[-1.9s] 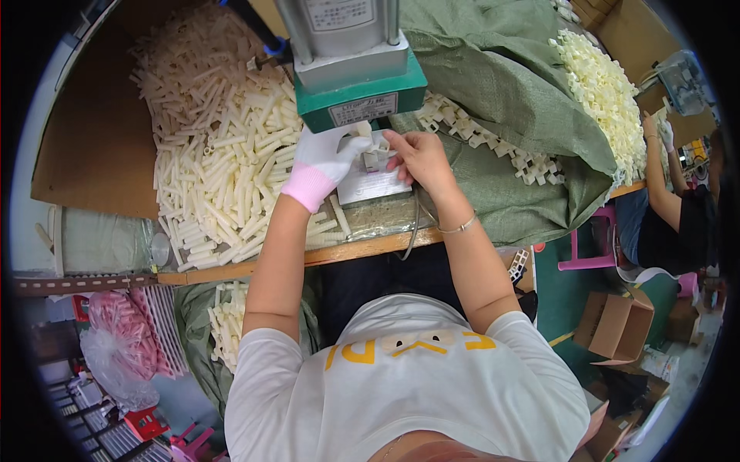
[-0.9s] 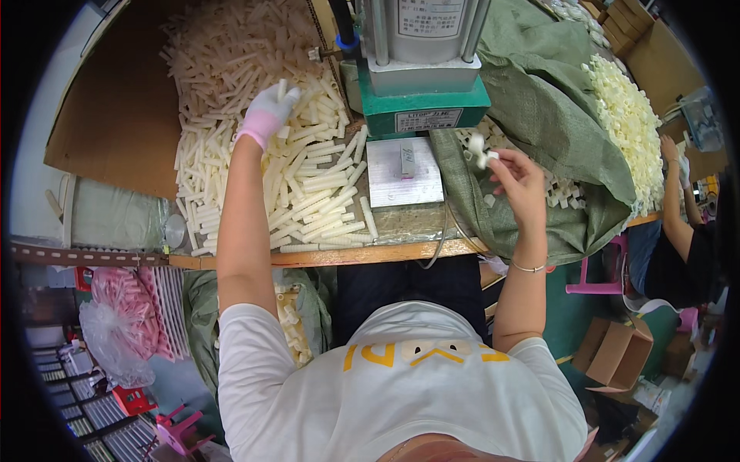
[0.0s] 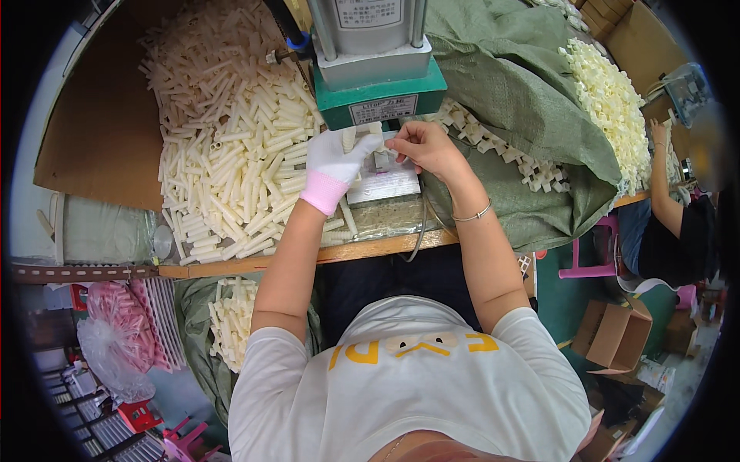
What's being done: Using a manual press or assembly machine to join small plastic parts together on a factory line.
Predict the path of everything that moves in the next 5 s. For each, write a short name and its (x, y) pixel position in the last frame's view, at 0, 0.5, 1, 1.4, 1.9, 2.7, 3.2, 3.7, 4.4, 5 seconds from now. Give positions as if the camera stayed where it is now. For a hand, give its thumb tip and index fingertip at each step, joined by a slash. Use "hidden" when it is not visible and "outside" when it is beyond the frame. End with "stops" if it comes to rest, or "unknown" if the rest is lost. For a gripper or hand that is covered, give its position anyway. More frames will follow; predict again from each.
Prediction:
white plastic connector: hidden hidden (471, 157) (384, 142) (379, 159) (386, 147) (384, 154) hidden hidden hidden
cream plastic tubes: (360, 134) (359, 140) (247, 130) hidden hidden hidden hidden hidden hidden hidden
cream plastic tubes: hidden hidden hidden hidden (306, 135) (361, 136) (359, 149) hidden hidden hidden
left hand: (377, 137)/(371, 135) (378, 142)/(367, 139) (267, 130)/(266, 135) (279, 121)/(277, 117) (340, 144)/(335, 129) (376, 149)/(364, 134) (374, 160)/(365, 151) (244, 331)/(231, 321) (282, 168)/(279, 152) (308, 149)/(305, 140)
right hand: (387, 144)/(396, 149) (479, 147)/(479, 147) (483, 168)/(486, 159) (404, 158)/(406, 150) (402, 143)/(398, 148) (484, 132)/(484, 133) (481, 145)/(493, 127) (504, 136)/(513, 110) (485, 145)/(498, 127) (581, 280)/(580, 275)

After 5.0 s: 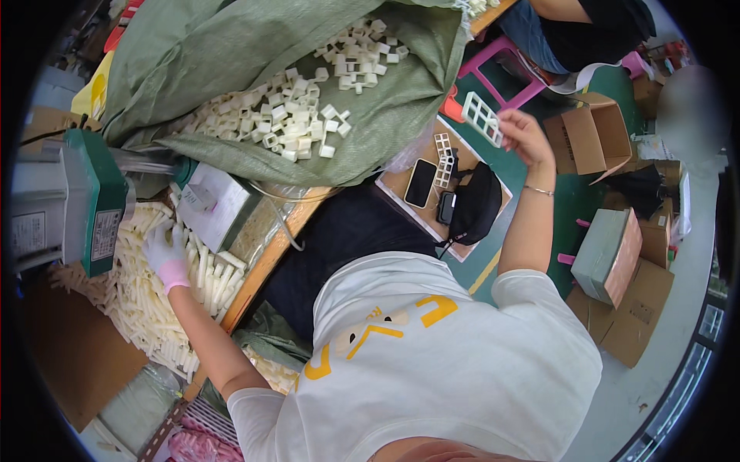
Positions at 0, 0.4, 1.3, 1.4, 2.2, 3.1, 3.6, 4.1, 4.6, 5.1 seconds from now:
white plastic grid piece: (482, 119) (452, 176) (349, 228) stops
white plastic connector: hidden hidden (384, 69) (391, 67) (207, 185) (199, 187) hidden hidden hidden hidden
white plastic connector: hidden hidden hidden hidden hidden hidden (356, 108) (252, 123) (203, 183) (204, 185)
cream plastic tubes: hidden hidden hidden hidden (162, 232) (181, 206) (111, 299) hidden hidden hidden
cream plastic tubes: hidden hidden hidden hidden hidden hidden hidden (181, 203) (156, 236) (179, 199)
left hand: (176, 229)/(170, 224) (176, 237)/(171, 231) (172, 286)/(166, 282) (178, 271)/(174, 266) (173, 246)/(165, 236) (188, 197)/(183, 199) (119, 290)/(124, 284) (192, 217)/(182, 217) (164, 208)/(163, 202) (189, 192)/(182, 189)
right hand: (500, 124)/(496, 121) (461, 187)/(459, 187) (389, 77)/(387, 64) (392, 76)/(394, 63) (209, 170)/(210, 171) (285, 101)/(288, 100) (363, 101)/(370, 86) (269, 115)/(265, 98) (217, 182)/(214, 169) (217, 183)/(209, 177)

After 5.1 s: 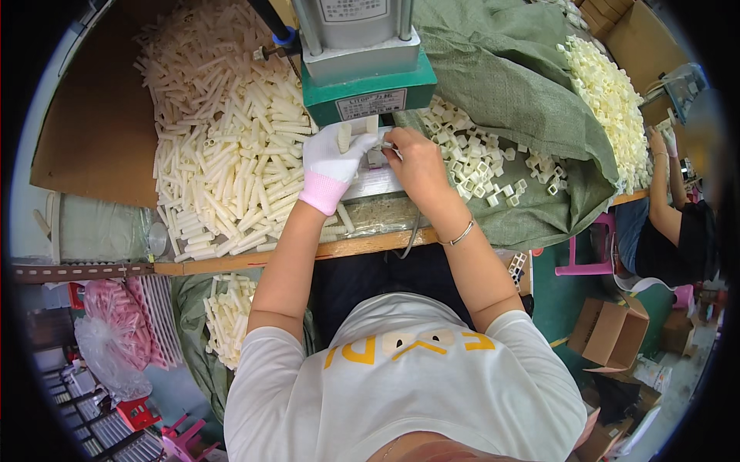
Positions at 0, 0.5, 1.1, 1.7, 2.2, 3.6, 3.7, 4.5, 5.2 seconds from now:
white plastic connector: hidden hidden (528, 190) (388, 142) (376, 143) (379, 141) (377, 143) hidden hidden
white plastic connector: hidden hidden hidden hidden hidden hidden hidden (525, 189) (380, 137)
cream plastic tubes: (355, 132) (347, 135) (271, 131) hidden hidden hidden hidden hidden hidden
cream plastic tubes: hidden hidden hidden hidden (338, 131) (349, 141) (348, 143) hidden hidden
left hand: (372, 137)/(362, 128) (366, 140)/(358, 126) (288, 130)/(290, 130) (286, 149)/(283, 142) (360, 131)/(353, 128) (372, 141)/(353, 131) (368, 140)/(349, 129) (254, 175)/(255, 164) (358, 129)/(350, 117)
right hand: (390, 152)/(391, 142) (400, 158)/(403, 142) (525, 199)/(534, 195) (404, 152)/(405, 134) (394, 152)/(389, 137) (529, 182)/(534, 175) (523, 186)/(529, 178) (533, 198)/(537, 187) (391, 147)/(394, 132)

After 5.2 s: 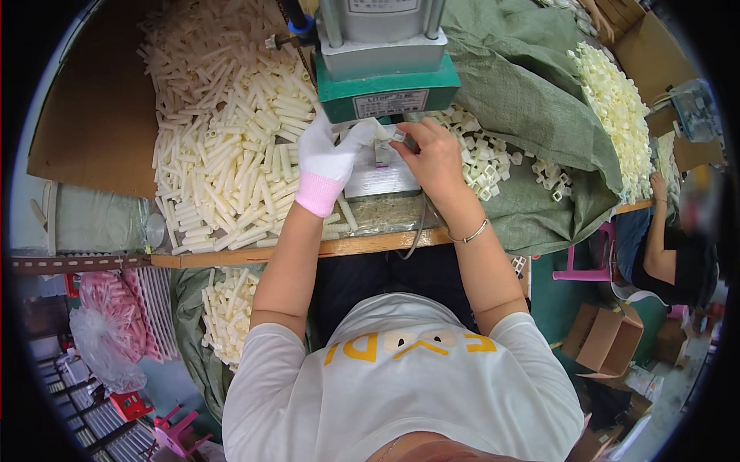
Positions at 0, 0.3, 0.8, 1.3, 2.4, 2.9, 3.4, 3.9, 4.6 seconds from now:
green woven sack of assembled parts: (222, 319) (222, 319) (222, 319) (222, 319) (222, 319) (222, 319) (229, 352) (229, 343) (215, 354)
cream plastic tubes: (345, 129) (373, 124) (387, 119) (402, 114) (385, 115) (368, 121) hidden hidden hidden
left hand: (369, 126)/(361, 114) (384, 131)/(373, 120) (395, 135)/(383, 120) (402, 127)/(398, 118) (390, 133)/(380, 117) (372, 140)/(363, 122) (205, 326)/(190, 318) (184, 318)/(183, 313) (276, 334)/(233, 327)
right hand: (400, 146)/(404, 131) (400, 151)/(402, 139) (409, 152)/(411, 131) (478, 195)/(477, 194) (407, 148)/(408, 131) (396, 210)/(395, 206) (282, 281)/(287, 255) (321, 286)/(317, 270) (308, 274)/(309, 257)

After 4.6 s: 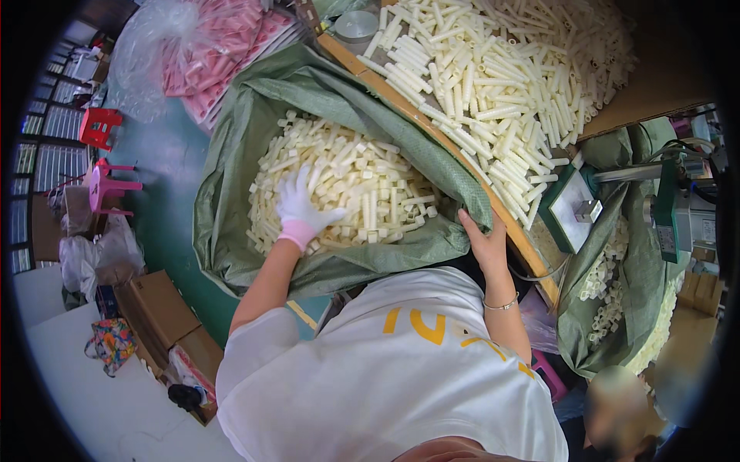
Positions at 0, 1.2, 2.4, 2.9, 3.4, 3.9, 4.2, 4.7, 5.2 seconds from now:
green woven sack of assembled parts: (338, 185) (329, 192) (304, 196) (311, 183) (287, 210) (312, 218) (334, 211) (271, 212) (284, 193)
left hand: (339, 214)/(311, 168) (300, 245)/(297, 220) (235, 264)/(229, 258) (217, 234)/(225, 221) (226, 273)/(236, 273) (229, 225)/(228, 231) (293, 269)/(288, 258) (141, 257)/(148, 245) (359, 273)/(325, 200)
right hand: (462, 213)/(468, 202) (639, 426)/(619, 425) (401, 231)/(413, 190) (380, 170)/(381, 167) (355, 219)/(354, 202) (402, 213)/(401, 193) (420, 207)/(418, 185) (367, 182)/(360, 179) (460, 170)/(454, 169)

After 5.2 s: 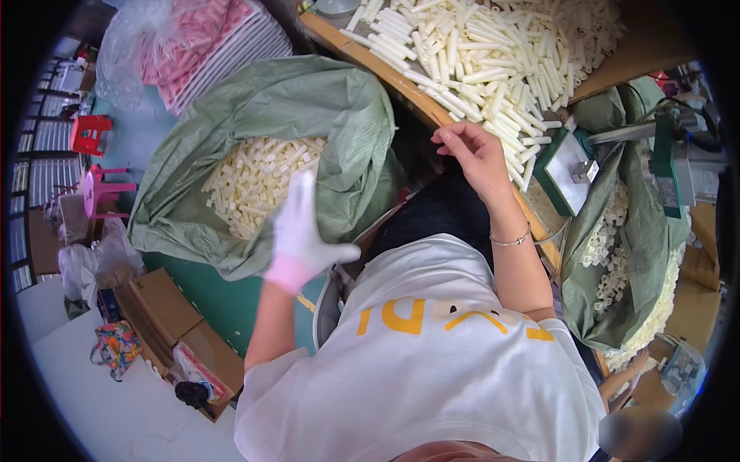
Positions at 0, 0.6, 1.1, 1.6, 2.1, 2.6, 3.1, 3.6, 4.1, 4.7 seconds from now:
green woven sack of assembled parts: (268, 171) (280, 177) (274, 182) (328, 163) stops
white plastic connector: hidden hidden hidden hidden hidden (578, 255) (597, 263) (599, 254) (588, 200) (584, 169)
cream plastic tubes: hidden hidden hidden hidden hidden (469, 70) (508, 112) (562, 148) (579, 174) (593, 151)
left hand: (350, 248)/(309, 175) (241, 188)/(221, 153) (381, 243)/(383, 206) (464, 48)/(455, 12) (497, 71)/(501, 59) (472, 84)/(480, 56) (500, 88)/(519, 100) (572, 142)/(570, 131) (582, 189)/(581, 175) (596, 167)/(592, 153)
right hand: (445, 132)/(439, 132) (502, 172)/(503, 174) (495, 170)/(499, 175) (503, 203)/(508, 199) (588, 254)/(594, 253) (583, 256)/(584, 259) (595, 274)/(597, 269) (596, 257)/(601, 250) (586, 210)/(591, 199) (584, 180)/(591, 170)

